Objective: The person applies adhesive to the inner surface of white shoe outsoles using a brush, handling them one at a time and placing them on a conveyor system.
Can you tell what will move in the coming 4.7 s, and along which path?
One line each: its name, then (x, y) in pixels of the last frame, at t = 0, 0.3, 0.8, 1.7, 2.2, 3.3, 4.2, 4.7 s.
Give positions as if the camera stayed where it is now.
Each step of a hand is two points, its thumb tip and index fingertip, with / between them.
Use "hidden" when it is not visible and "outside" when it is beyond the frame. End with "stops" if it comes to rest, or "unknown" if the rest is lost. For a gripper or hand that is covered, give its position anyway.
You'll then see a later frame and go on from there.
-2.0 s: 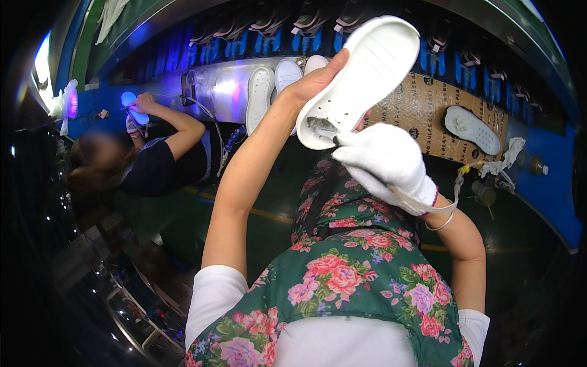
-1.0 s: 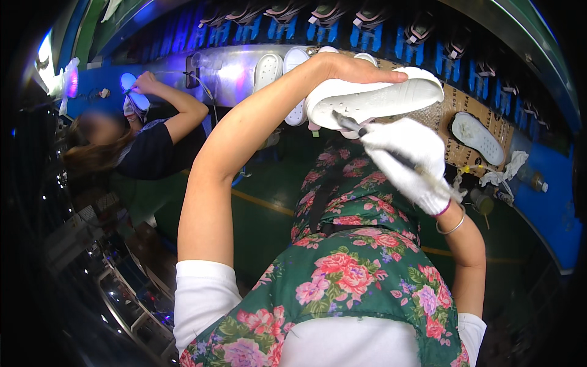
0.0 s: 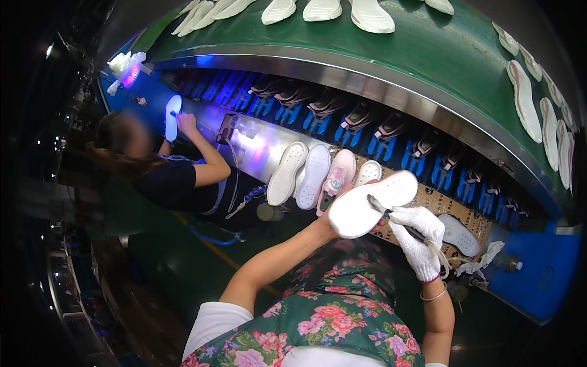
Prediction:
adhesive brush with feed tube: (389, 214) (393, 210) (402, 183) (378, 207) (382, 213) (371, 229) (404, 207) (438, 234)
white outsole with pink trim: (372, 204) (376, 199) (388, 202) (380, 179) (376, 175) (415, 191) (392, 184) (416, 191)
left hand: (357, 185)/(384, 187) (352, 202)/(381, 198) (354, 202)/(392, 199) (341, 183)/(388, 180) (338, 171)/(392, 175) (375, 155)/(413, 175) (371, 170)/(398, 176) (351, 203)/(411, 189)
right hand: (396, 224)/(396, 217) (396, 224)/(400, 216) (396, 221)/(402, 198) (382, 228)/(386, 216) (382, 235)/(383, 223) (373, 253)/(368, 242) (411, 218)/(412, 211) (441, 245)/(447, 235)

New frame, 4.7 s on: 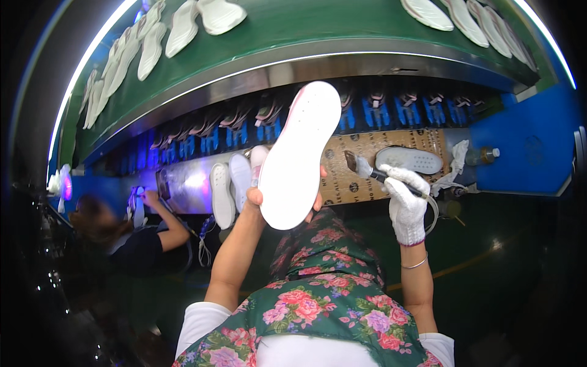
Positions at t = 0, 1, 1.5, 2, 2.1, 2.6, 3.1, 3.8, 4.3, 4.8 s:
adhesive brush with feed tube: (378, 175) (351, 172) (277, 193) (272, 179) (270, 166) (256, 188) (255, 197) (259, 196) (269, 217) (268, 221)
white outsole with pink trim: (299, 154) outside stops
white outsole with pink trim: (220, 16) (180, 84) (287, 230) (278, 207) (283, 201) (271, 193) (249, 179) (230, 160) (253, 153) (288, 168)
left hand: (253, 197)/(318, 149) (148, 136)/(137, 122) (254, 178)/(271, 171) (244, 199)/(302, 184) (250, 195)/(300, 173) (235, 186)/(279, 162) (214, 175)/(262, 152) (204, 165)/(247, 147) (220, 145)/(276, 138) (277, 139)/(305, 153)
right hand: (388, 184)/(388, 171) (362, 174)/(360, 166) (290, 204)/(285, 189) (288, 192)/(276, 178) (284, 189)/(271, 178) (277, 205)/(263, 198) (273, 211)/(260, 201) (271, 219)/(258, 214) (283, 232)/(267, 227) (284, 231)/(272, 227)

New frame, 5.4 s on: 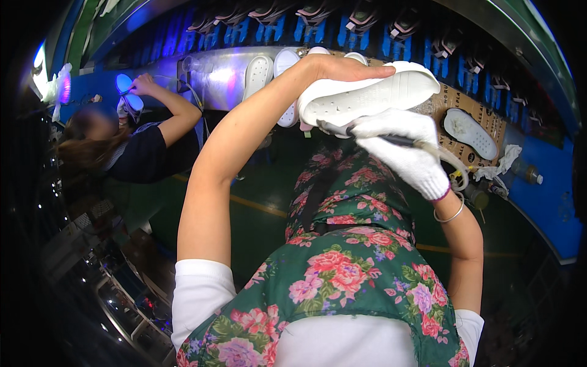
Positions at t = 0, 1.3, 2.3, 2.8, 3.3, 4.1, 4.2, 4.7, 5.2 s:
adhesive brush with feed tube: (353, 132) (381, 105) (381, 81) (359, 109) (374, 115) (350, 165) (367, 143) (354, 151) (409, 110)
white outsole with pink trim: (369, 96) (358, 97) (370, 78) (357, 65) (352, 58) (398, 72) (404, 77) (403, 77) (389, 94)
left hand: (400, 73)/(376, 84) (298, 100)/(358, 83) (332, 87)/(390, 76) (316, 81)/(375, 68) (303, 66)/(375, 59) (317, 49)/(399, 65) (327, 46)/(400, 65) (331, 44)/(399, 62) (332, 74)/(384, 80)
right hand: (367, 141)/(361, 125) (393, 128)/(394, 114) (383, 114)/(390, 92) (376, 135)/(373, 118) (378, 147)/(376, 133) (367, 176)/(365, 168) (375, 166)/(374, 156) (370, 161)/(369, 147) (414, 133)/(418, 119)

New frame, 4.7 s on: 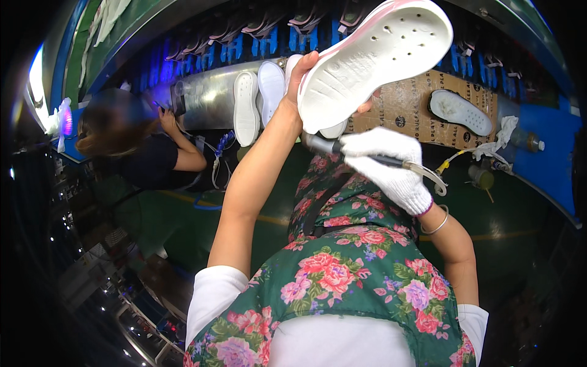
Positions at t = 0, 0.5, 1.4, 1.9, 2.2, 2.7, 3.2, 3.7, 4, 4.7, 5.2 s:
adhesive brush with feed tube: (338, 148) (386, 98) (403, 119) (415, 94) (349, 110) (356, 85) (351, 74) (317, 113) (319, 115) (311, 147) (308, 159)
white outsole with pink trim: (371, 66) (364, 86) hidden hidden hidden hidden hidden hidden hidden hidden hidden
white outsole with pink trim: hidden hidden hidden (207, 77) (331, 156) (339, 119) (327, 117) (315, 100) (299, 90) (280, 70) (305, 65)
left hand: (300, 48)/(372, 53) (309, 77)/(363, 74) outside (135, 82)/(133, 73) (301, 91)/(320, 89) (292, 105)/(369, 102) (289, 104)/(359, 89) (267, 94)/(329, 70) (251, 90)/(328, 72) (236, 75)/(308, 54) (266, 47)/(341, 53)
right hand: (356, 156)/(352, 142) (396, 121)/(397, 106) (414, 124)/(415, 114) (428, 103)/(425, 90) (370, 127)/(368, 109) (374, 108)/(370, 86) (361, 104)/(356, 86) (341, 140)/(326, 125) (337, 145)/(323, 132) (329, 165)/(315, 158) (328, 174)/(316, 165)

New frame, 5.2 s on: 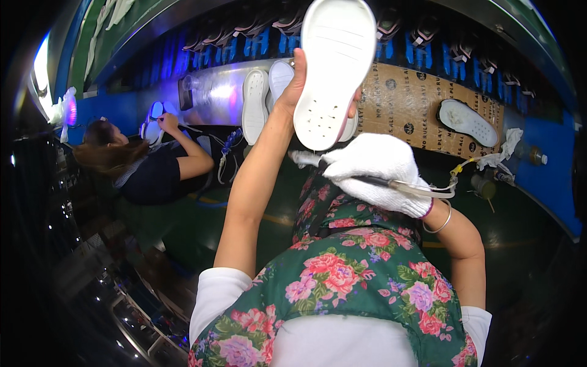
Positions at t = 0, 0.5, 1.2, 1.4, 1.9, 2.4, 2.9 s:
adhesive brush with feed tube: (324, 163) (328, 143) (339, 132) (329, 143) (366, 93) (355, 111) (353, 70)
white outsole with pink trim: (332, 73) (359, 99) (356, 99) (354, 95) (350, 93) (345, 98) (348, 100)
left hand: (286, 48)/(360, 59) (359, 65)/(369, 87) (382, 76)/(365, 82) (372, 64)/(363, 78) (341, 84)/(361, 80) (305, 101)/(349, 84) (314, 109)/(366, 87)
right hand: (342, 180)/(332, 171) (344, 161)/(336, 154) (352, 149)/(343, 139) (348, 154)/(342, 140) (378, 99)/(376, 89) (367, 125)/(366, 114) (365, 120)/(358, 90)

